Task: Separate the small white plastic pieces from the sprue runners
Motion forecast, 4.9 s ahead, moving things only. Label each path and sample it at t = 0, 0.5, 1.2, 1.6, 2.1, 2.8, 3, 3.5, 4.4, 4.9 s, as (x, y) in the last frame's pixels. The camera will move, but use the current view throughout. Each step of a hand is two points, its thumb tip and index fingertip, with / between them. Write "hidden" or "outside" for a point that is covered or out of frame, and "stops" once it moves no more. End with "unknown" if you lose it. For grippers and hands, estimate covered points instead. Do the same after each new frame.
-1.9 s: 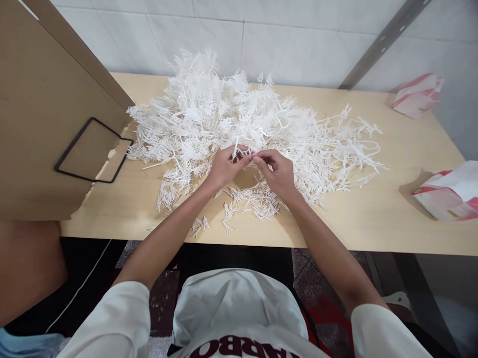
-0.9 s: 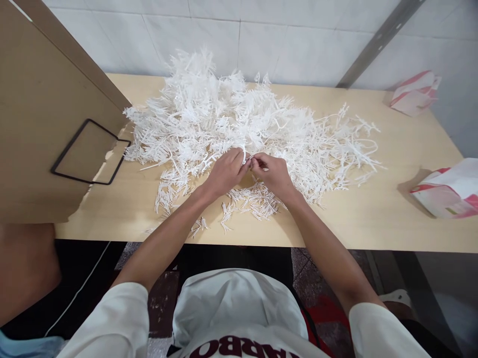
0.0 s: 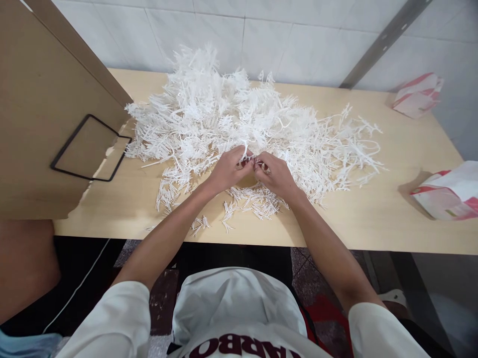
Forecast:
left hand: (251, 161)/(250, 162) (253, 165)/(251, 166) (251, 145)/(247, 156) (248, 141)/(245, 149) (247, 142)/(247, 146) (261, 165)/(257, 155) (258, 162)/(256, 158) (258, 158)/(257, 159) (252, 151)/(250, 152) (242, 162)/(250, 160)
right hand: (255, 166)/(255, 169) (259, 171)/(258, 175) (266, 150)/(261, 151) (269, 150)/(263, 145) (251, 162)/(252, 160) (255, 161)/(256, 157) (259, 158)/(261, 153) (256, 157)/(255, 156) (256, 156)/(254, 148) (252, 164)/(249, 163)

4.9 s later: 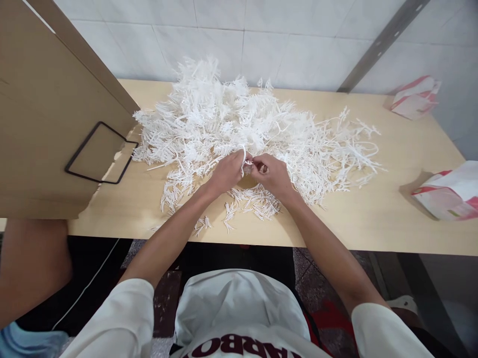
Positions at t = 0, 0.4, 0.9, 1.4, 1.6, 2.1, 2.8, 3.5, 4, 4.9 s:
white plastic branched sprue runner: (246, 162) (249, 165) (248, 165) (249, 164) (242, 158) (244, 157) (246, 163) (242, 159) (253, 171) (241, 159)
left hand: (243, 164)/(250, 162) (246, 171)/(253, 168) (243, 167)/(250, 165) (248, 167)/(252, 166) (247, 151)/(245, 157) (258, 163)/(250, 159) (248, 168)/(245, 166) (251, 161)/(243, 161) (244, 177)/(250, 175) (254, 159)/(241, 162)
right hand: (253, 166)/(249, 165) (264, 166)/(258, 171) (253, 168)/(253, 169) (259, 167)/(265, 172) (256, 159)/(255, 158) (256, 161)/(255, 162) (258, 166)/(256, 173) (253, 163)/(251, 163) (255, 176)/(258, 178) (249, 169)/(252, 178)

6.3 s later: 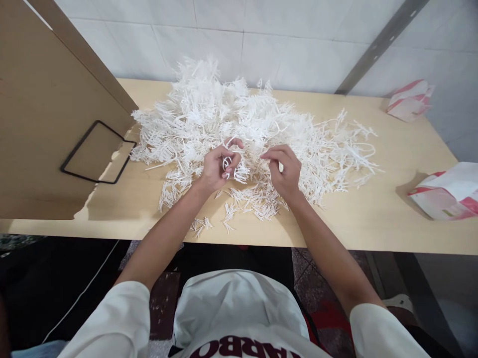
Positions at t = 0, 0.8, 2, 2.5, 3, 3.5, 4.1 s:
white plastic branched sprue runner: (235, 164) (244, 157) (245, 158) (249, 165) (241, 155) (243, 157) (238, 153)
left hand: (234, 153)/(242, 148) (260, 160)/(253, 161) (255, 155)/(254, 155) (238, 171)/(248, 169) (251, 154)/(249, 158) unknown
right hand: (272, 156)/(261, 157) (259, 155)/(256, 151) (263, 152)/(256, 152) (252, 168)/(255, 173) (258, 158)/(257, 157) (249, 163)/(249, 163) (259, 155)/(257, 152)

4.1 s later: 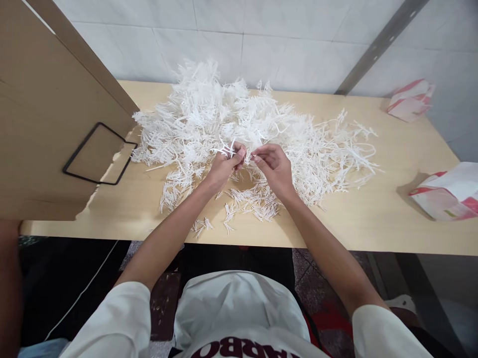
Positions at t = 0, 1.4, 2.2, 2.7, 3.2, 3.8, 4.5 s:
white plastic branched sprue runner: (238, 154) (238, 157) (236, 157) (233, 160) (239, 162) (251, 158) (252, 161)
left hand: (248, 150)/(244, 155) (251, 154)/(247, 158) (249, 151)/(245, 157) (239, 144)/(237, 153) (238, 138)/(248, 155) (238, 140)/(242, 150) (212, 122)/(230, 139)
right hand: (257, 156)/(256, 153) (247, 163)/(250, 170) (253, 159)/(248, 170) (241, 175)/(237, 175) (247, 165)/(249, 155) (300, 148)/(292, 143) (297, 146)/(285, 141)

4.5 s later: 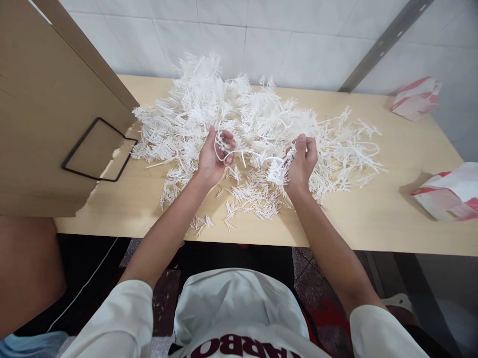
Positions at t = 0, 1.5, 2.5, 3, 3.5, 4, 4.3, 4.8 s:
white plastic branched sprue runner: (254, 159) (238, 160) (259, 160) (260, 163) (258, 162) stops
left hand: (214, 118)/(233, 136) (214, 117)/(227, 131) (243, 139)/(250, 147) (249, 157)/(259, 160) (260, 158)/(256, 162) (259, 158)/(257, 160) stops
right hand: (300, 144)/(288, 139) (247, 167)/(250, 159) (286, 143)/(278, 136) (267, 148)/(267, 149) (268, 148)/(264, 145) (260, 154)/(259, 153) (259, 159)/(259, 160) (266, 153)/(256, 151)

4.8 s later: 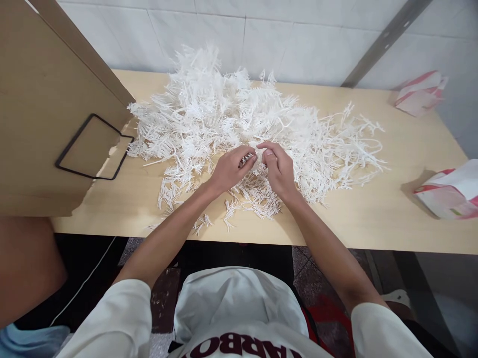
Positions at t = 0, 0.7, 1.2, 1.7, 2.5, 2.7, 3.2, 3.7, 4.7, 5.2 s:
left hand: (256, 158)/(256, 158) (261, 156)/(258, 162) (262, 159)/(262, 163) (263, 157)/(262, 159) (255, 147)/(254, 143) (254, 149)/(261, 143) (255, 156)/(255, 147) (255, 159)/(256, 160) (252, 166)/(251, 172) (249, 155)/(248, 159)
right hand: (266, 150)/(256, 148) (266, 148)/(260, 157) (260, 149)/(260, 166) (262, 148)/(265, 165) (274, 140)/(272, 146) (279, 140)/(276, 137) (256, 156)/(253, 154) (261, 158)/(256, 158) (269, 163)/(263, 169) (270, 154)/(268, 159)

